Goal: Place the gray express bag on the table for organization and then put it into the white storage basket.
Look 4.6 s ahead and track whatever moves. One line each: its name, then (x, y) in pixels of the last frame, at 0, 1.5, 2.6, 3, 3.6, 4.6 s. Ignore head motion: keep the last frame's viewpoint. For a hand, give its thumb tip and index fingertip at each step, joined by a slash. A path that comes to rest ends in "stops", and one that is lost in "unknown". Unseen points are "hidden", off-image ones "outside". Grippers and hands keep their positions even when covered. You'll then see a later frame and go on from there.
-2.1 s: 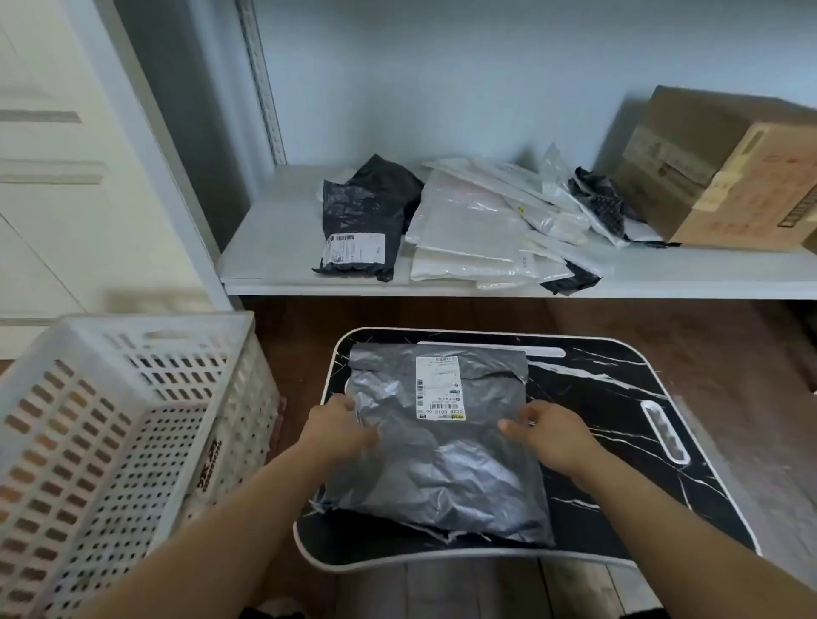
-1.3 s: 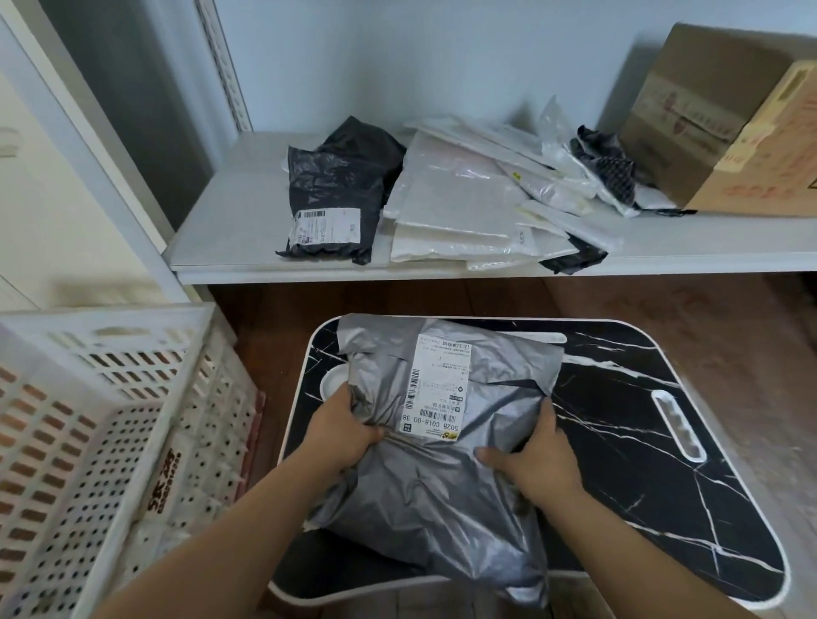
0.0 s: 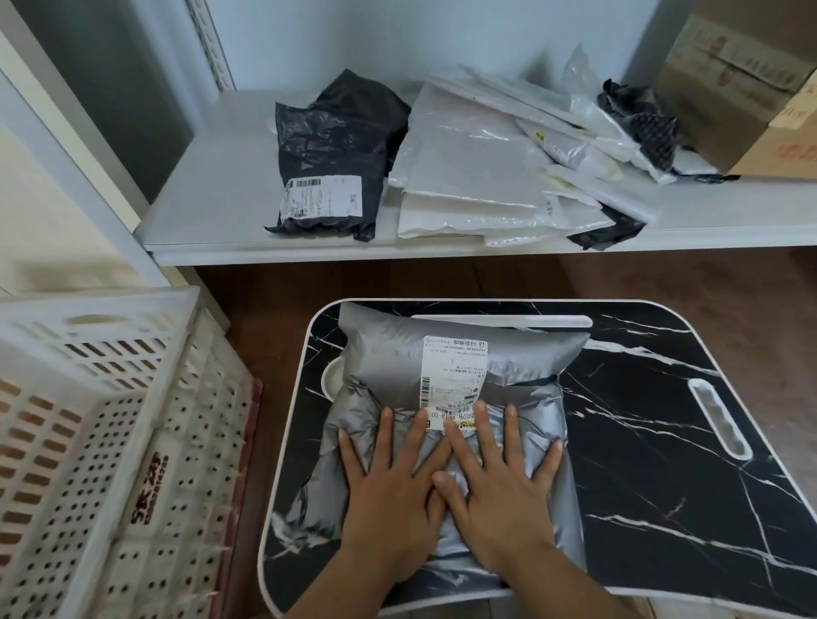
gray express bag: (444, 447) (452, 427) (454, 429) (448, 441) (453, 457) outside
left hand: (444, 489)/(446, 439) (446, 404)/(438, 381) (443, 430)/(446, 378) (434, 472)/(434, 431) (385, 413)/(359, 425) outside
right hand: (441, 467)/(454, 431) (447, 413)/(454, 376) (451, 450)/(450, 396) (445, 482)/(452, 440) (536, 410)/(551, 431) (74, 420)/(96, 414)

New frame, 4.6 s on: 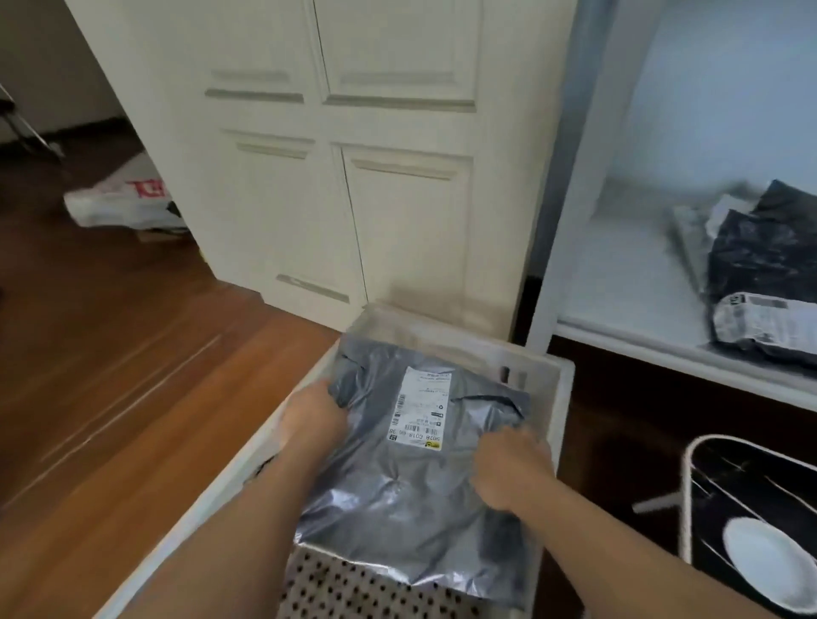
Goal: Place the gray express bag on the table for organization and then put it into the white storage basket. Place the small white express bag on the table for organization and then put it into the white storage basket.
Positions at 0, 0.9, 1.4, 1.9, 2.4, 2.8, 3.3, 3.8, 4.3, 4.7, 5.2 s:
gray express bag: (411, 466) (410, 494) (415, 499) stops
left hand: (332, 409)/(335, 403) (447, 501)/(428, 455) (437, 470)/(423, 439) (749, 353)/(713, 351) outside outside outside outside outside outside outside
right hand: (485, 464)/(483, 459) (479, 515)/(481, 497) (458, 439)/(458, 427) outside outside outside outside outside outside outside outside

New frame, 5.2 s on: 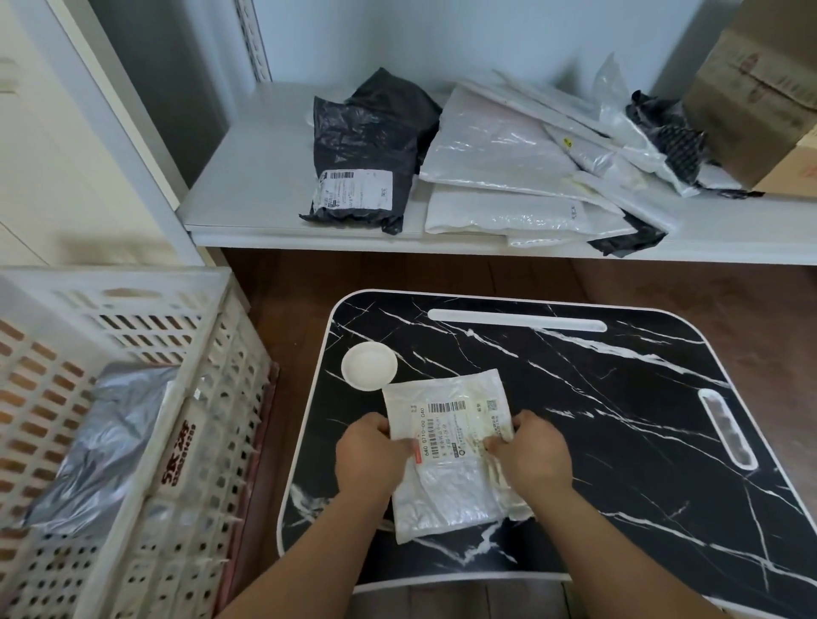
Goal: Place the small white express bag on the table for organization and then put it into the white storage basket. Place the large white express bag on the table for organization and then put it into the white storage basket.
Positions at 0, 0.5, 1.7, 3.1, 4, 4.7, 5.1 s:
small white express bag: (451, 453) (383, 344) (153, 540) (55, 563) hidden hidden hidden
large white express bag: (500, 149) (500, 149) (500, 149) (500, 149) (500, 149) (458, 143) (406, 311)
left hand: (412, 440)/(400, 435) (350, 355)/(342, 332) (98, 573)/(94, 581) (64, 401)/(69, 412) (485, 162)/(470, 158) (414, 65)/(394, 60) (278, 315)/(287, 297)
right hand: (489, 434)/(507, 430) (424, 351)/(438, 346) (138, 432)/(146, 431) (117, 382)/(128, 364) (561, 191)/(570, 173) (544, 203)/(598, 153) (531, 298)/(546, 230)

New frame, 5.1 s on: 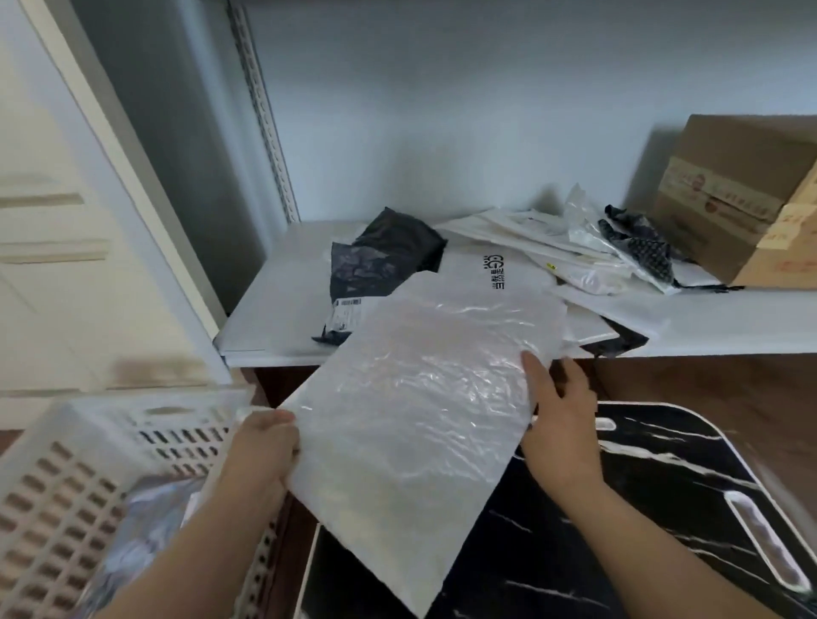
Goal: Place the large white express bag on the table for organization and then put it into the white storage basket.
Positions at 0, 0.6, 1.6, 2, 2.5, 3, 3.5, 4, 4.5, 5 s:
large white express bag: (415, 421) (464, 522) (412, 511) (424, 513) (439, 432) (459, 418) (482, 373) (474, 444) (469, 559) (450, 494)
left hand: (289, 442)/(297, 425) (413, 514)/(379, 444) (511, 615)/(468, 530) outside/(469, 505) (412, 422)/(420, 414) (358, 334)/(358, 306) (360, 297)/(376, 288) (329, 370)/(334, 361) (354, 530)/(312, 518) (379, 392)/(364, 415)
right hand: (522, 413)/(526, 350) (549, 524)/(567, 531) (474, 497)/(475, 473) (524, 463)/(546, 470) (535, 348)/(558, 320) (557, 275)/(578, 320) (647, 306)/(692, 300) (595, 360)/(616, 346) (588, 572)/(638, 569) (585, 533)/(585, 547)

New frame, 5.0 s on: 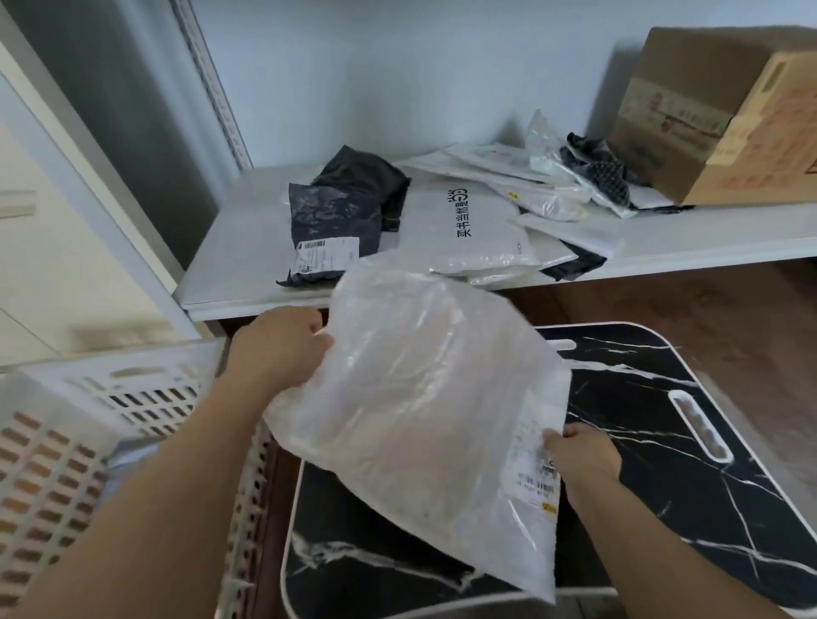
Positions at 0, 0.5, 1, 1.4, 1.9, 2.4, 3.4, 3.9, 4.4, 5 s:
large white express bag: (428, 415) (452, 414) (461, 453) (459, 455) (456, 453) (453, 436) (454, 443) (456, 456) (454, 451) (462, 452)
left hand: (348, 312)/(335, 333) (343, 342)/(334, 367) (399, 400)/(387, 354) (441, 435)/(436, 405) (443, 439)/(437, 410) (440, 392)/(433, 359) (443, 407)/(432, 367) (455, 506)/(427, 454) (446, 442)/(443, 410) (453, 445)/(449, 414)
right hand: (547, 428)/(547, 440) (580, 416)/(583, 423) (518, 378)/(526, 349) (455, 422)/(454, 398) (455, 425)/(452, 402) (446, 403)/(450, 382) (450, 415)/(453, 374) (459, 512)/(474, 458) (461, 431)/(462, 394) (460, 434)/(460, 404)

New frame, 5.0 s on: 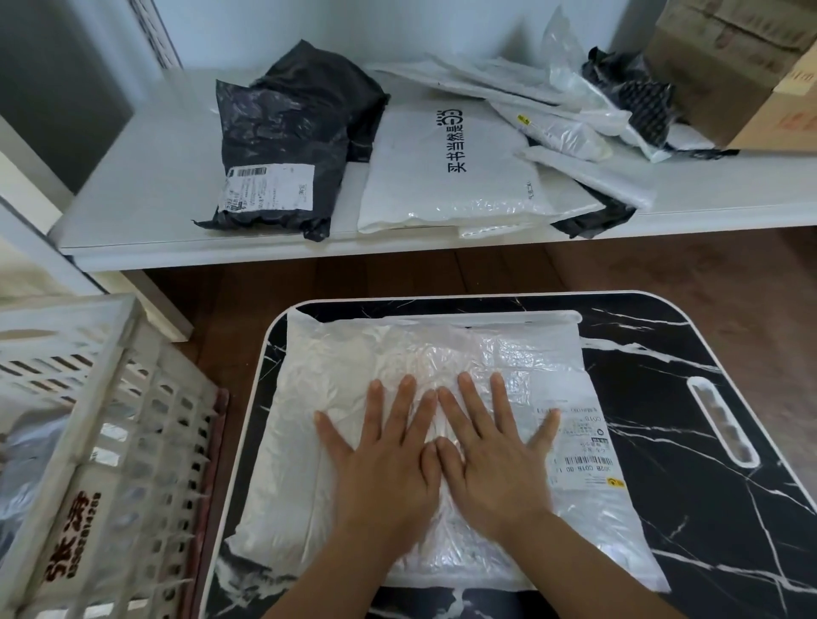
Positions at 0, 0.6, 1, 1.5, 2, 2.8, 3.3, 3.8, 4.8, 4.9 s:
large white express bag: (440, 453) (437, 453) (430, 437) (434, 451) (430, 473) outside outside outside (23, 526) (16, 525)
left hand: (430, 446)/(426, 404) (411, 412)/(392, 370) (433, 392)/(413, 338) (396, 378)/(379, 336) (280, 402)/(268, 410) outside unknown
right hand: (439, 433)/(440, 391) (471, 413)/(485, 353) (444, 395)/(453, 346) (475, 371)/(492, 332) (551, 412)/(572, 428) outside outside (80, 423)/(80, 405) (35, 409)/(45, 403) (12, 409)/(37, 392)

